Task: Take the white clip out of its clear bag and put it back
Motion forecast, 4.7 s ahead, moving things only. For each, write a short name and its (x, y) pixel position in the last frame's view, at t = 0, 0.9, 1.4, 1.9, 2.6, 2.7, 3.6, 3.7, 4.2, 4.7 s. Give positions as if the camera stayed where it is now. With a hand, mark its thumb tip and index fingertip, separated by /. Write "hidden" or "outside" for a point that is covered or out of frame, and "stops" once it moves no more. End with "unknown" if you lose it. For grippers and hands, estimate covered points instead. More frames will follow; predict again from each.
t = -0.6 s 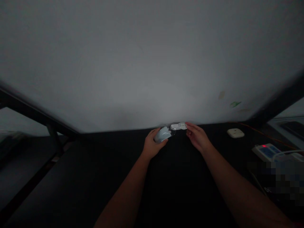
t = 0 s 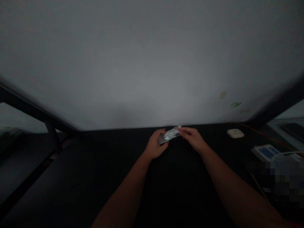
left hand: (167, 143)/(167, 133) (169, 135)/(167, 134) (170, 136)/(170, 136) (167, 137)/(166, 132) (168, 143)/(164, 133) (167, 142)/(163, 132) (156, 184)/(148, 162) (150, 198)/(143, 174) (143, 208)/(139, 188) (145, 211)/(138, 184)
right hand: (178, 132)/(175, 129) (183, 126)/(179, 129) (177, 135)/(176, 135) (176, 135)/(174, 132) (177, 136)/(176, 133) (178, 133)/(178, 130) (207, 189)/(204, 169) (210, 198)/(207, 176) (211, 204)/(208, 180) (211, 204)/(208, 181)

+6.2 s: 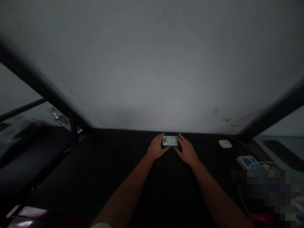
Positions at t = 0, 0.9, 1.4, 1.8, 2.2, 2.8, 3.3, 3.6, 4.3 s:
left hand: (169, 146)/(165, 134) (165, 144)/(168, 139) (169, 141)/(169, 139) (169, 140)/(168, 138) (169, 140)/(168, 139) (168, 140)/(168, 138) (168, 140)/(168, 140) (167, 139)/(164, 134) (166, 138)/(164, 137)
right hand: (175, 146)/(176, 136) (177, 144)/(175, 138) (177, 141)/(179, 133) (177, 141)/(177, 136) (180, 139)/(179, 142) (181, 141)/(176, 141) (178, 140)/(178, 140) (177, 143)/(176, 139) (176, 145)/(176, 143)

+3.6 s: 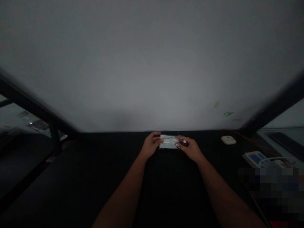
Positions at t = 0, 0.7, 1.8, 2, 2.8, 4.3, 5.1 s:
clear plastic bag with backing card: (171, 142) (170, 143) (174, 147) stops
left hand: (164, 139)/(161, 134) (163, 138)/(160, 137) (169, 143)/(170, 139) (170, 146)/(171, 139) (168, 143)/(166, 138) (167, 138)/(165, 148) (172, 147)/(165, 134)
right hand: (176, 143)/(175, 138) (174, 145)/(175, 143) (179, 139)/(179, 136) (178, 141)/(177, 137) (177, 140)/(176, 132) (177, 139)/(176, 139) (180, 138)/(178, 135)

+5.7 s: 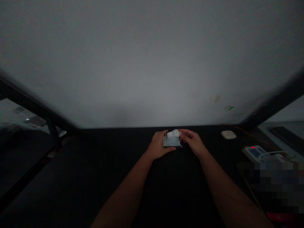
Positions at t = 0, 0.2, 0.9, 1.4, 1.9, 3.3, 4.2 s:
white clip: (174, 134) (173, 135) (184, 126) (173, 135) (182, 128) (173, 134) hidden
clear plastic bag with backing card: (172, 142) (172, 142) (165, 132) (170, 137) (167, 134) (172, 135) (170, 136)
left hand: (174, 149)/(169, 131) (173, 150)/(170, 132) (166, 136)/(158, 128) (171, 142)/(167, 135) (169, 138)/(164, 133) (169, 139)/(168, 134) (170, 136)/(170, 135)
right hand: (179, 134)/(177, 130) (178, 136)/(176, 132) (191, 127)/(191, 125) (178, 135)/(177, 131) (189, 127)/(187, 126) (178, 133)/(176, 131) (178, 134)/(174, 134)

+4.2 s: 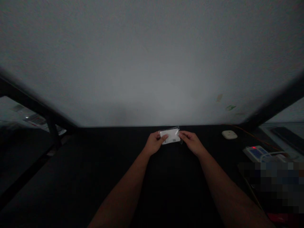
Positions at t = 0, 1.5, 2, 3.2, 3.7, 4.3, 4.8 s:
left hand: (169, 135)/(169, 134) (168, 136)/(161, 126) (166, 153)/(154, 133) (131, 206)/(130, 188) (136, 200)/(132, 181) (151, 170)/(148, 155) (167, 145)/(161, 131)
right hand: (178, 133)/(174, 133) (178, 131)/(181, 125) (178, 147)/(187, 130) (213, 216)/(217, 188) (207, 210)/(208, 184) (195, 172)/(196, 150) (177, 143)/(177, 129)

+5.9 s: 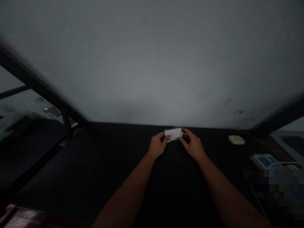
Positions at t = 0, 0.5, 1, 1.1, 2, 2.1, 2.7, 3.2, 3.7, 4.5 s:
left hand: (169, 135)/(169, 137) (171, 135)/(167, 134) (172, 137)/(168, 133) (171, 137)/(168, 133) (170, 135)/(164, 128) (171, 136)/(165, 128) (170, 139)/(170, 131) (171, 134)/(169, 134) (170, 133)/(166, 136) (167, 135)/(164, 132)
right hand: (180, 137)/(181, 129) (180, 136)/(181, 134) (182, 137)/(182, 140) (182, 137)/(182, 140) (185, 139)/(179, 137) (185, 138)/(179, 135) (184, 136)/(185, 137) (183, 141)/(181, 135) (180, 142)/(180, 141) (188, 133)/(189, 134)

